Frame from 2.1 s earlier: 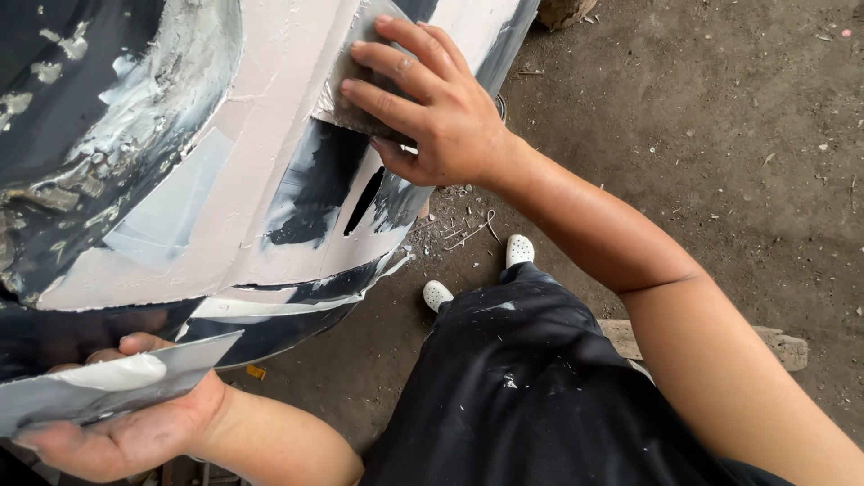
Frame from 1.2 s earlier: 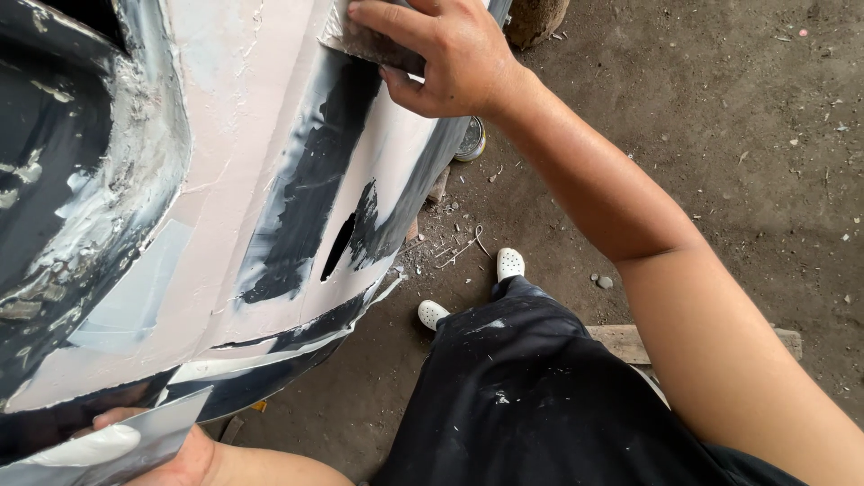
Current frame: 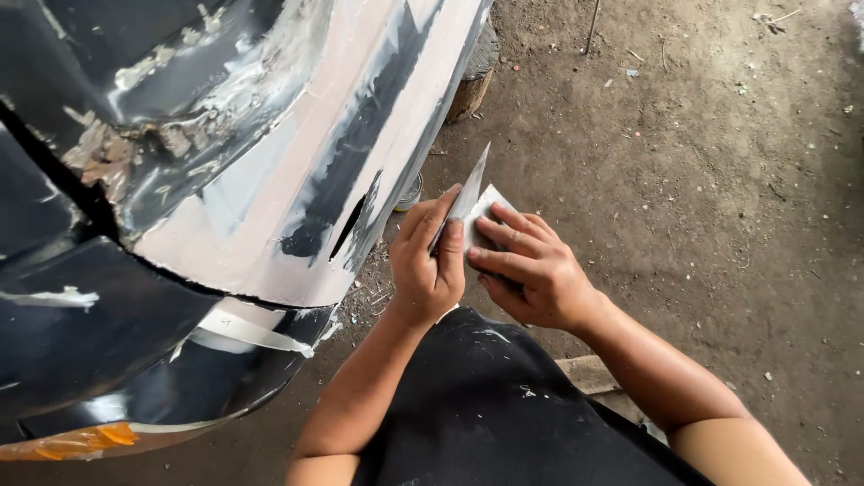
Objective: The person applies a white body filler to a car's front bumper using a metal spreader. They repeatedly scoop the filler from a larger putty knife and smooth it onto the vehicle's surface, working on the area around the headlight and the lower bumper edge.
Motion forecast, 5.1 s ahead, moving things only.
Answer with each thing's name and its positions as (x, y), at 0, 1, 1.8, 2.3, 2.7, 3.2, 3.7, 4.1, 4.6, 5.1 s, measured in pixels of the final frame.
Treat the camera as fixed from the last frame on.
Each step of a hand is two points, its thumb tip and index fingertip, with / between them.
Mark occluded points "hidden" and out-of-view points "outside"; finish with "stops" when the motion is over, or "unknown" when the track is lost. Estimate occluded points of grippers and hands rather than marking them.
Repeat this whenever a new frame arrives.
large metal putty knife: (463, 198) (537, 132) (535, 11) outside outside outside outside outside outside outside
small metal spreader: (489, 227) (597, 118) (588, 85) outside outside outside outside outside outside outside
left hand: (453, 221)/(455, 192) (513, 119)/(520, 113) (506, 4)/(505, 2) outside outside outside outside outside outside outside
right hand: (486, 278)/(472, 256) (642, 126)/(615, 98) (602, 98)/(590, 82) (583, 29)/outside outside outside outside outside outside outside

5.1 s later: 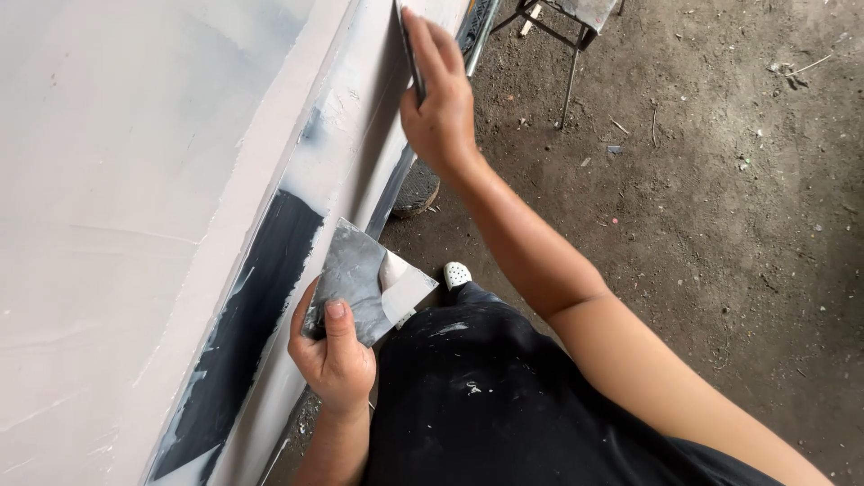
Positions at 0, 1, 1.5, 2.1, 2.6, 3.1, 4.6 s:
large metal putty knife: (365, 279) (330, 285) (338, 262) (314, 297) (286, 353) (300, 353) (278, 340)
small metal spreader: (410, 54) (390, 136) (381, 174) (394, 269) (410, 72) hidden (387, 297)
left hand: (334, 303)/(334, 276) (276, 306)/(289, 258) (306, 282)/(311, 255) (315, 327)/(291, 300) (269, 392)/(249, 359) (281, 388)/(269, 356) (243, 369)/(241, 331)
right hand: (421, 87)/(412, 15) (434, 15)/(432, 22) (404, 183)/(377, 154) (423, 278)/(384, 274) (395, 80)/(395, 58) (429, 63)/(428, 56) (426, 330)/(379, 322)

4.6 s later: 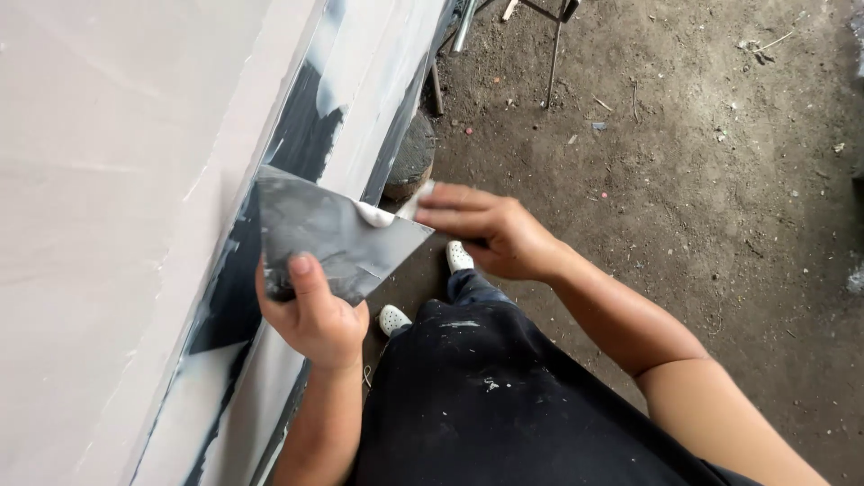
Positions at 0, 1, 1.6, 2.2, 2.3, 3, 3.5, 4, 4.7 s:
large metal putty knife: (329, 236) (360, 253) (438, 236) (372, 239) (384, 237) (298, 321) (312, 327) (324, 325) (319, 323)
small metal spreader: (427, 207) (436, 208) (469, 239) (460, 200) (424, 221) (358, 94) (354, 97) (350, 101) (378, 54)
left hand: (299, 259)/(292, 229) (340, 284)/(324, 261) (435, 259)/(432, 228) (341, 254)/(353, 246) (368, 263)/(367, 246) (279, 355)/(264, 325) (291, 356)/(287, 326) (303, 355)/(302, 325) (295, 354)/(295, 323)
right hand: (462, 243)/(423, 226) (454, 223)/(429, 190) (481, 267)/(458, 256) (478, 239)/(444, 216) (453, 252)/(420, 241) (364, 128)/(357, 65) (410, 31)/(413, 46) (363, 133)/(336, 70) (368, 62)/(372, 27)

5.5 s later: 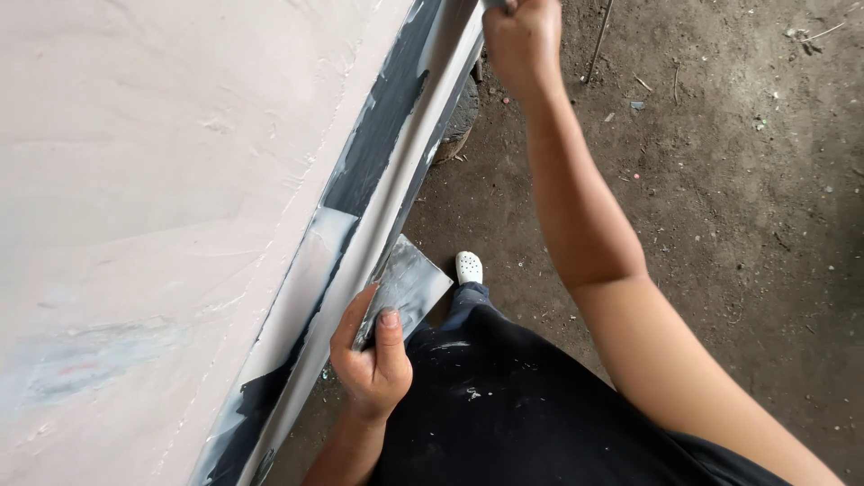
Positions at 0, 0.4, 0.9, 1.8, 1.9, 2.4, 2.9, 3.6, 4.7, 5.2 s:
large metal putty knife: (406, 285) (406, 287) (408, 241) (386, 344) (388, 343) (395, 345) (398, 345) (376, 288) (287, 375) (313, 363)
small metal spreader: (494, 4) (438, 102) (493, 235) (421, 133) (422, 165) (442, 98) (453, 176) (468, 292) (407, 95) (396, 175)
left hand: (386, 311)/(380, 285) (386, 317)/(379, 286) (381, 250)/(387, 224) (366, 371)/(357, 338) (369, 371)/(362, 339) (377, 372)/(376, 342) (381, 371)/(381, 339) (349, 311)/(350, 281) (265, 406)/(254, 376) (290, 393)/(288, 363)
right hand: (497, 0)/(490, 12) (452, 139)/(432, 79) (510, 258)/(486, 235) (426, 166)/(431, 108) (439, 178)/(433, 131) (447, 117)/(436, 67) (477, 60)/(471, 68) (480, 303)/(451, 282) (406, 112)/(403, 71) unknown

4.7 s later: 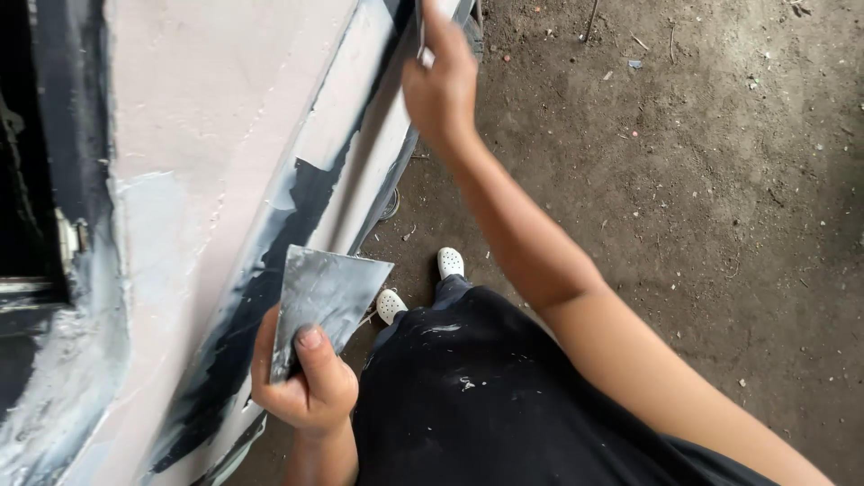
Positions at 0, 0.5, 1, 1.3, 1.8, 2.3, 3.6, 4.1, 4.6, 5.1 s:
large metal putty knife: (324, 297) (348, 289) (331, 275) (340, 270) (290, 343) (325, 335) (374, 246) (374, 239) (376, 239) (376, 253)
small metal spreader: (423, 32) (417, 109) (410, 199) (421, 244) (437, 123) (396, 108) (493, 154) (480, 94) (466, 28) outside
left hand: (305, 324)/(290, 300) (327, 316)/(322, 290) (322, 297)/(319, 269) (312, 294)/(315, 264) (272, 385)/(263, 351) (303, 361)/(303, 334) (347, 250)/(353, 237) (348, 246)/(351, 235) (352, 246)/(348, 232) (351, 261)/(352, 243)

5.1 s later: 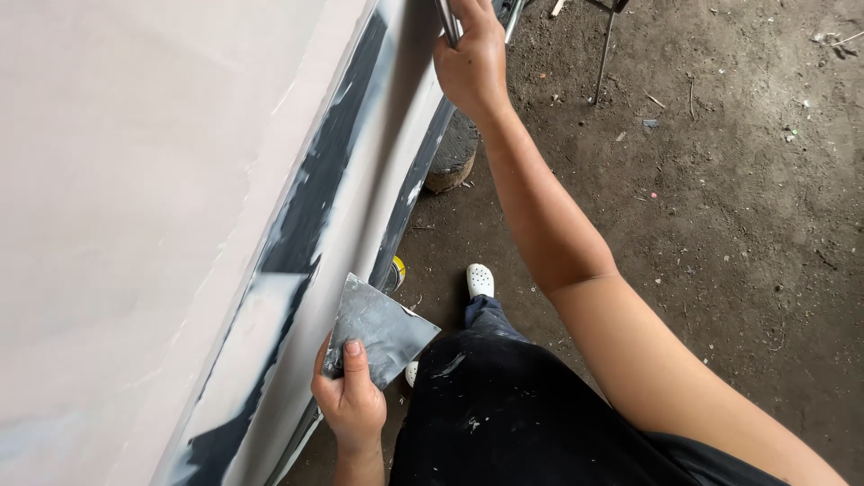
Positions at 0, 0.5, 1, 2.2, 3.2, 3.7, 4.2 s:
large metal putty knife: (377, 331) (363, 366) (345, 371) (290, 373) (290, 378) (336, 338) (346, 332)
small metal spreader: (447, 19) (427, 80) (370, 189) hidden (401, 226) hidden hidden
left hand: (350, 342)/(353, 320) (336, 380)/(338, 354) (316, 393)/(327, 374) (275, 405)/(260, 382) (285, 387)/(295, 365) (314, 353)/(319, 337) (325, 352)/(327, 339)
right hand: (450, 35)/outside (436, 109)/(419, 37) (391, 212)/(366, 156) (457, 54)/(447, 49) (419, 242)/(391, 208) unknown

